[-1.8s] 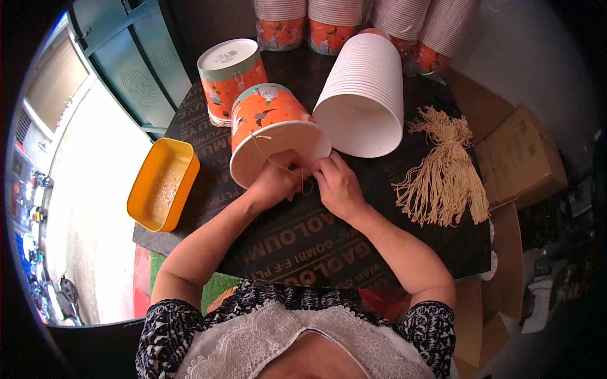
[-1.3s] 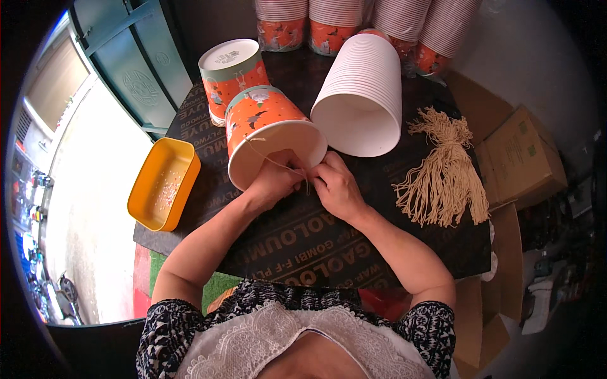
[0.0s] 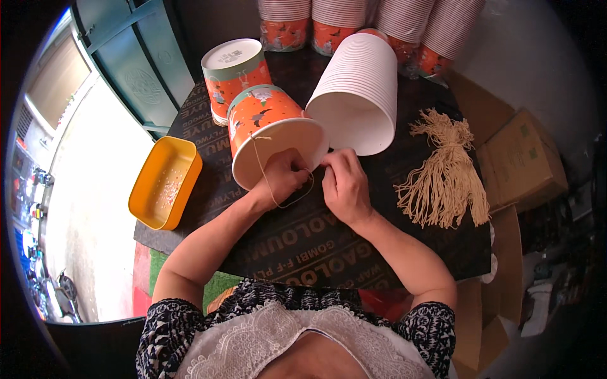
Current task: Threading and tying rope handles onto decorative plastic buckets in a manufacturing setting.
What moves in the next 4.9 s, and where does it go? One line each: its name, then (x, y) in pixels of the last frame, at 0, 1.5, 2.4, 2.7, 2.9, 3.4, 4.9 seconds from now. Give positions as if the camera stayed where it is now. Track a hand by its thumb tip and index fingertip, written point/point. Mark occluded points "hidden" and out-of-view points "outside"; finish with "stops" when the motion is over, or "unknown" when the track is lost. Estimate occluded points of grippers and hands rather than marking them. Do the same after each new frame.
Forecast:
beige rope handle: (279, 205) (281, 210) (279, 208) (281, 202) (281, 201) (273, 193) (278, 196)
left hand: (308, 176)/(302, 172) (307, 172)/(305, 164) (303, 173)/(302, 168) (301, 170)/(298, 166) (298, 169)/(296, 164) (296, 166)/(291, 165) (304, 166)/(298, 171)
right hand: (329, 170)/(324, 165) (319, 167)/(311, 154) (317, 172)/(319, 168) (315, 178)/(318, 175) (315, 181)/(317, 179) (321, 183)/(316, 180) (308, 193)/(307, 186)

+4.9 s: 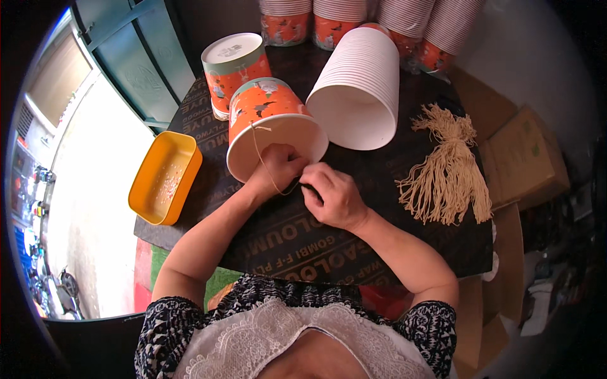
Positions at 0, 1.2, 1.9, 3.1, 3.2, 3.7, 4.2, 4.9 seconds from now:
beige rope handle: (279, 190) (287, 160) (290, 160) (315, 146) (311, 168) (296, 179) stops
right hand: (309, 188)/(308, 180) (309, 186)/(310, 172) (317, 176)/(318, 173) (357, 154)/(350, 165) (357, 153)/(350, 162) (319, 170)/(322, 159) (317, 170)/(322, 165) (316, 172)/(316, 167)

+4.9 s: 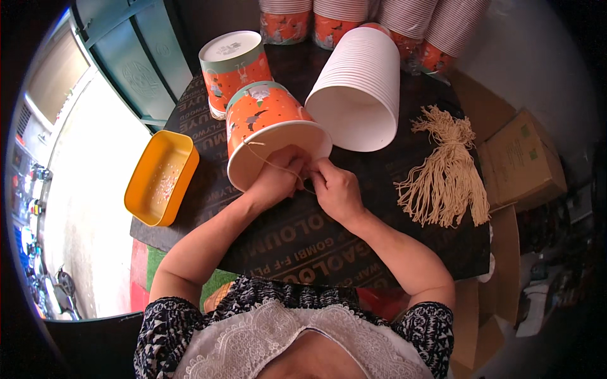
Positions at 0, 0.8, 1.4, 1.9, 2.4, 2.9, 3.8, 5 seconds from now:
beige rope handle: (297, 177) (297, 186) stops
left hand: (303, 158)/(308, 164) (302, 177)/(302, 176) (301, 177)/(301, 177) (304, 176)/(302, 176) (303, 174)/(302, 173) (306, 173)/(301, 173) (299, 180)/(300, 174) (303, 171)/(301, 168)

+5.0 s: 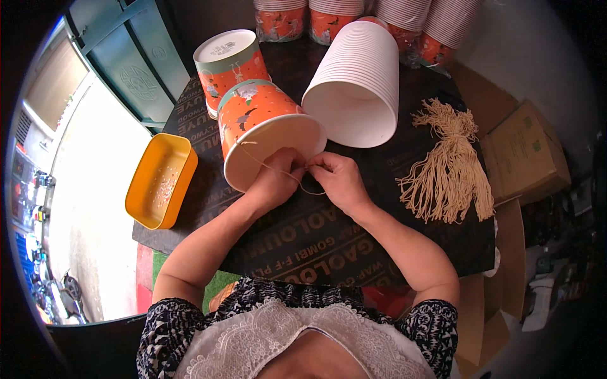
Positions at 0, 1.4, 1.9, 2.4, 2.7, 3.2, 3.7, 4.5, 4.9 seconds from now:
beige rope handle: (299, 184) (297, 179) (299, 180) (300, 184) (300, 183) (301, 181) (301, 179) (295, 166) (307, 182)
right hand: (312, 168)/(308, 164) (312, 169)/(313, 163) (313, 166)/(311, 162) (314, 166)/(313, 164) (314, 167)/(314, 165) (323, 166)/(328, 166) (323, 172)/(326, 173) (309, 171)/(324, 175) (315, 143)/(325, 153)

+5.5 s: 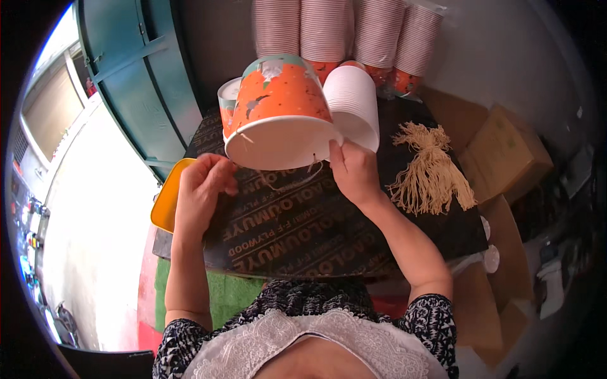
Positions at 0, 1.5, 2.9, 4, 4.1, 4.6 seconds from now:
orange Halloween bucket: (282, 112) (281, 127) (288, 115) (263, 125) (260, 125) (187, 98)
beige rope handle: (282, 188) (287, 204) (320, 175) (263, 204) (256, 205) (197, 165)
left hand: (231, 166)/(237, 174) (232, 139)/(249, 121) (258, 140)/(258, 117) (222, 132)/(218, 98) (226, 134)/(208, 93) (158, 95)/(136, 83)
right hand: (330, 143)/(334, 154) (349, 150)/(351, 146) (270, 193)/(273, 186) (335, 143)/(329, 169) (331, 142)/(327, 169) (335, 149)/(311, 169)

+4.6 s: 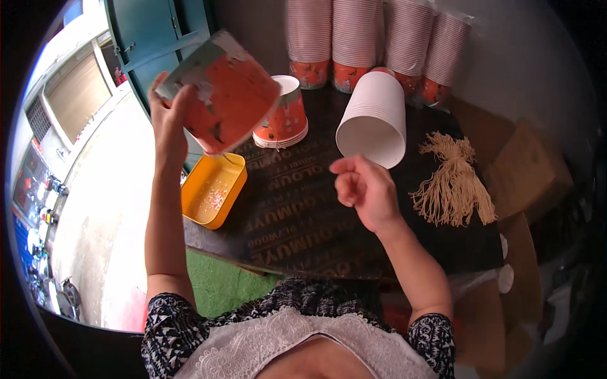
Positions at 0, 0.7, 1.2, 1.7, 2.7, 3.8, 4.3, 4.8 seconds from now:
orange Halloween bucket: (220, 93) (221, 82) (252, 76) (269, 77) (276, 99) (277, 105) stops
beige rope handle: (226, 157) (239, 120) (256, 110) (276, 100) (277, 137) (275, 142) stops
left hand: (192, 87)/(170, 75) (211, 69)/(184, 83) (244, 62)/(214, 67) (272, 69)/(233, 59) (284, 94)/(245, 73) (283, 102)/(247, 79) (284, 105)/(250, 81) (285, 107)/(251, 83)
right hand: (362, 153)/(337, 170) (404, 166)/(386, 177) (397, 170)/(381, 183) (392, 173)/(376, 186) (386, 175)/(373, 189) unknown

